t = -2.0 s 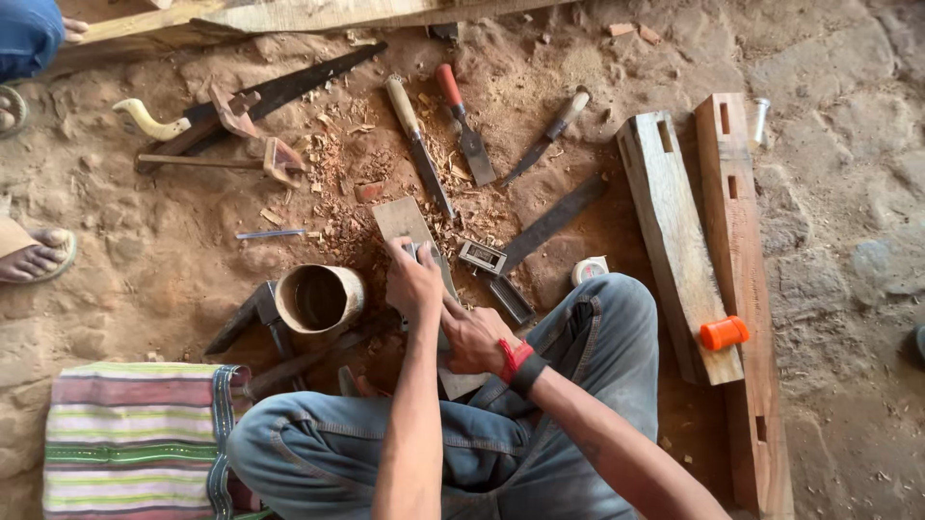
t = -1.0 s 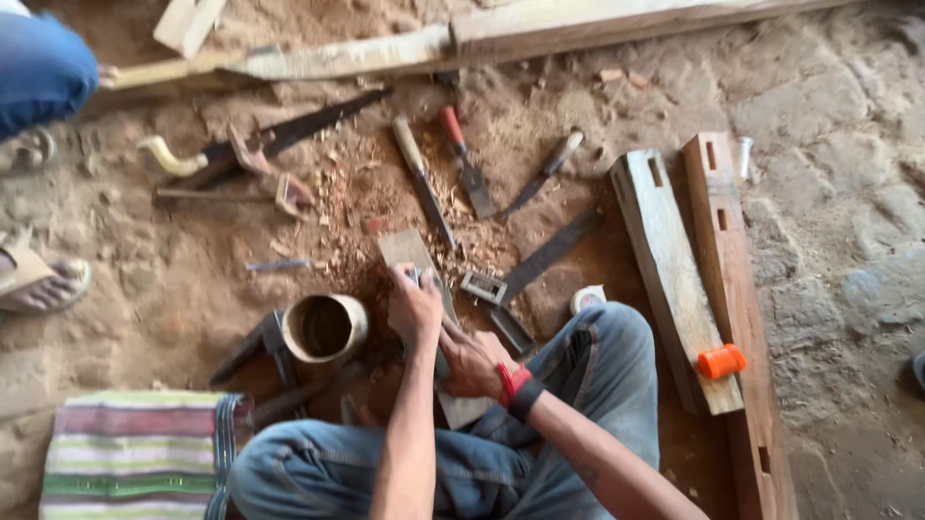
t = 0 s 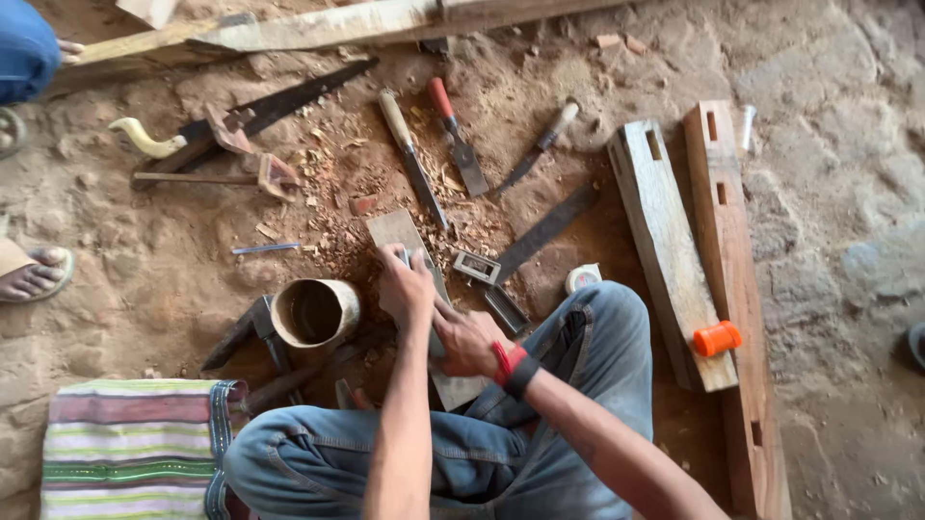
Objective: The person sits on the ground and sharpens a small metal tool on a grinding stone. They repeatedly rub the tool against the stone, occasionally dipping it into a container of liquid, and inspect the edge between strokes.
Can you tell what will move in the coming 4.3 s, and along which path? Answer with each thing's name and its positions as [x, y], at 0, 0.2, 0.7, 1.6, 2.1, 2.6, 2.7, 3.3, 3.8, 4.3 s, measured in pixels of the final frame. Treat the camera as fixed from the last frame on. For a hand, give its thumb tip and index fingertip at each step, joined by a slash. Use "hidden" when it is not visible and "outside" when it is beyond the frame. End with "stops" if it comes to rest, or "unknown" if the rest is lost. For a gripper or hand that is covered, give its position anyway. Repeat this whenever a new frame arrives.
metal planer blade in sharpening holder: [409, 261] [430, 332] [429, 336] [422, 292] [422, 300] [422, 306] [429, 334] [423, 310] stops
left hand: [417, 256]/[402, 257] [438, 311]/[418, 310] [434, 315]/[415, 313] [432, 288]/[413, 285] [431, 291]/[411, 289] [431, 295]/[414, 295] [437, 315]/[419, 314] [431, 299]/[412, 296] [428, 294]/[408, 288] [432, 302]/[413, 299]
right hand: [443, 366]/[428, 310] [458, 434]/[445, 366] [461, 440]/[448, 368] [460, 408]/[441, 340] [459, 408]/[444, 346] [459, 401]/[440, 350] [458, 434]/[445, 373] [442, 425]/[436, 356] [453, 414]/[440, 348] [444, 429]/[435, 355]

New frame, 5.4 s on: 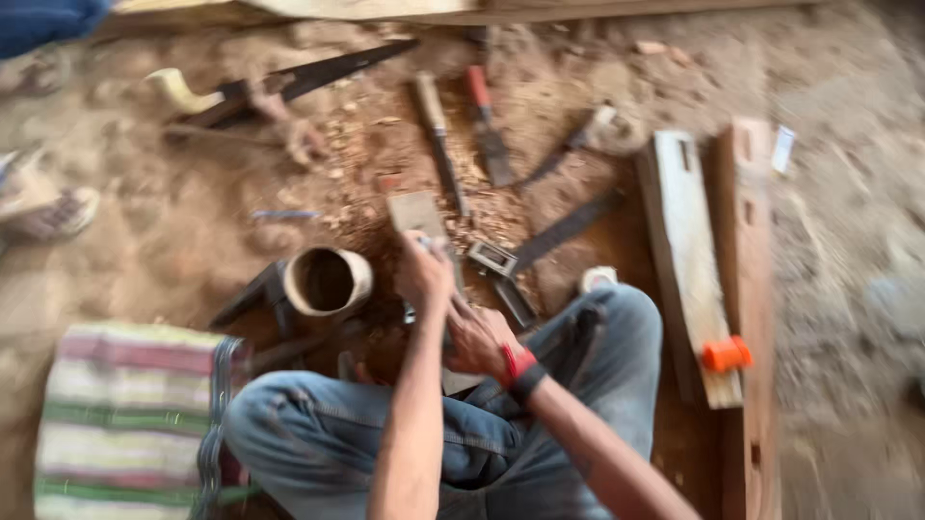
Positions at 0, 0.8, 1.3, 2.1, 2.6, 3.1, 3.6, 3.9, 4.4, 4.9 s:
metal planer blade in sharpening holder: [428, 248] [437, 309] [437, 308] [434, 274] [433, 287] [435, 308] [439, 313] [425, 261] [426, 273] [428, 282]
left hand: [436, 251]/[420, 247] [446, 296]/[428, 292] [445, 293]/[426, 289] [444, 269]/[423, 265] [440, 276]/[422, 274] [443, 287]/[425, 283] [446, 294]/[428, 292] [434, 259]/[416, 256] [433, 268]/[414, 267] [437, 274]/[419, 270]
right hand: [447, 363]/[439, 305] [452, 421]/[449, 346] [450, 414]/[451, 345] [454, 391]/[451, 330] [451, 405]/[451, 331] [461, 419]/[455, 343] [451, 426]/[454, 351] [448, 383]/[446, 316] [449, 392]/[446, 326] [445, 400]/[445, 329]

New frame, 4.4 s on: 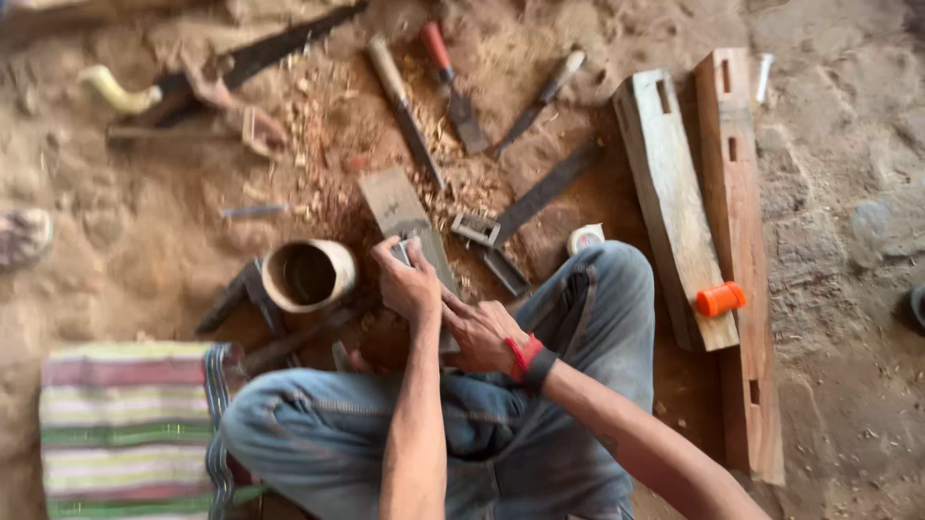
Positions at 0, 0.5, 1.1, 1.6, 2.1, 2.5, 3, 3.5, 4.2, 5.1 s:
metal planer blade in sharpening holder: [406, 253] [410, 262] [417, 284] [413, 276] [410, 264] [419, 284] [413, 274] [409, 262] [405, 237] [399, 241]
left hand: [413, 247]/[394, 248] [418, 253]/[399, 251] [422, 265]/[402, 266] [418, 255]/[396, 257] [417, 249]/[395, 245] [423, 265]/[403, 265] [416, 256]/[399, 253] [414, 246]/[396, 243] [412, 232]/[396, 229] [407, 237]/[391, 235]
right hand: [446, 369]/[434, 304] [442, 377]/[433, 307] [449, 389]/[443, 318] [449, 378]/[439, 308] [451, 369]/[440, 302] [449, 386]/[440, 314] [449, 375]/[437, 310] [453, 367]/[435, 303] [454, 347]/[432, 289] [434, 358]/[428, 289]

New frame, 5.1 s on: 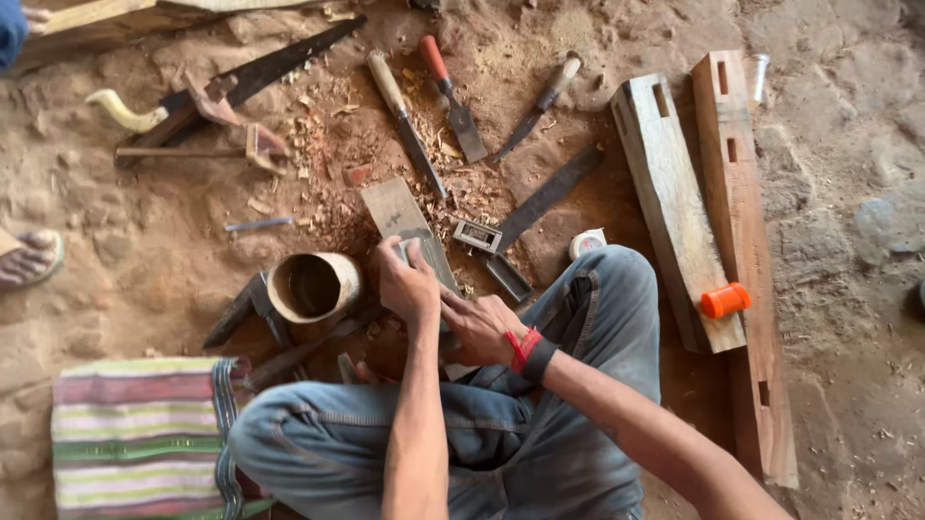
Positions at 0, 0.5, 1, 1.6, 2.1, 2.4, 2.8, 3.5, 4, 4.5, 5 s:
metal planer blade in sharpening holder: [405, 253] [405, 256] [408, 258] [421, 302] [422, 299] [412, 274] [403, 250] [417, 298] [412, 281] [407, 263] [405, 252]
left hand: [412, 248]/[396, 246] [411, 253]/[396, 251] [415, 252]/[399, 252] [422, 279]/[404, 278] [427, 283]/[411, 281] [420, 262]/[400, 260] [409, 247]/[392, 249] [423, 281]/[403, 280] [419, 263]/[399, 261] [415, 262]/[396, 259] [413, 248]/[395, 247]
right hand: [442, 369]/[434, 300] [444, 371]/[434, 301] [447, 372]/[436, 305] [453, 400]/[444, 332] [454, 405]/[445, 333] [447, 384]/[438, 316] [439, 365]/[428, 299] [447, 406]/[436, 328] [446, 388]/[436, 313] [440, 369]/[429, 304] [437, 366]/[430, 296]

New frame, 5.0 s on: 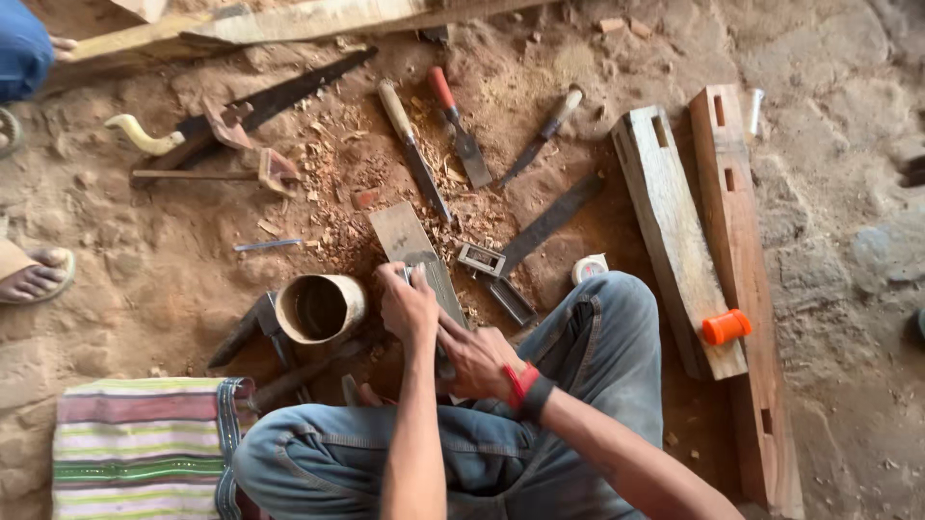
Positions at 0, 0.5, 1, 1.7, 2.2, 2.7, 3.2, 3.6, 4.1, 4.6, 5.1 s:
metal planer blade in sharpening holder: [410, 277] [408, 270] [406, 265] [428, 315] [425, 303] [420, 298] [418, 286] [419, 309] [418, 296] [416, 281] [413, 279]
left hand: [418, 273]/[400, 272] [417, 265]/[397, 266] [416, 267]/[397, 265] [437, 299]/[417, 296] [430, 291]/[411, 284] [428, 284]/[408, 285] [425, 279]/[406, 276] [426, 292]/[406, 293] [424, 288]/[404, 286] [426, 277]/[407, 274] [420, 274]/[403, 272]
right hand: [440, 391]/[434, 321] [443, 386]/[430, 314] [435, 380]/[428, 314] [454, 429]/[447, 350] [445, 412]/[439, 340] [463, 381]/[447, 335] [456, 389]/[444, 330] [452, 417]/[446, 346] [461, 400]/[446, 342] [450, 394]/[443, 328] [452, 387]/[439, 327]

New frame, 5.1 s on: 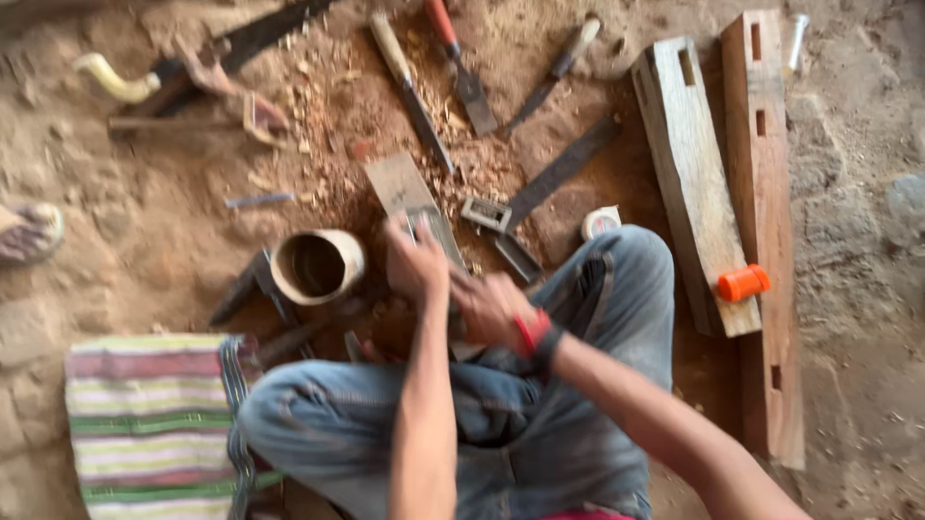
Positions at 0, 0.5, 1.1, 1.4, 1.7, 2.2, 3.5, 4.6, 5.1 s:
metal planer blade in sharpening holder: [413, 231] [413, 218] [416, 226] [412, 213] [435, 283] [431, 272] [436, 281] [375, 278] [367, 282]
left hand: [422, 226]/[403, 224] [420, 213]/[403, 210] [425, 222]/[409, 223] [419, 211]/[402, 212] [444, 262]/[422, 260] [439, 255]/[418, 252] [442, 258]/[422, 257] [347, 267]/[339, 246] [339, 276]/[328, 255]
right hand: [456, 341]/[441, 281] [455, 321]/[441, 264] [456, 340]/[445, 277] [445, 325]/[437, 261] [462, 389]/[455, 312] [462, 380]/[453, 308] [463, 388]/[454, 311] [503, 247]/[499, 221] [495, 252]/[494, 220]

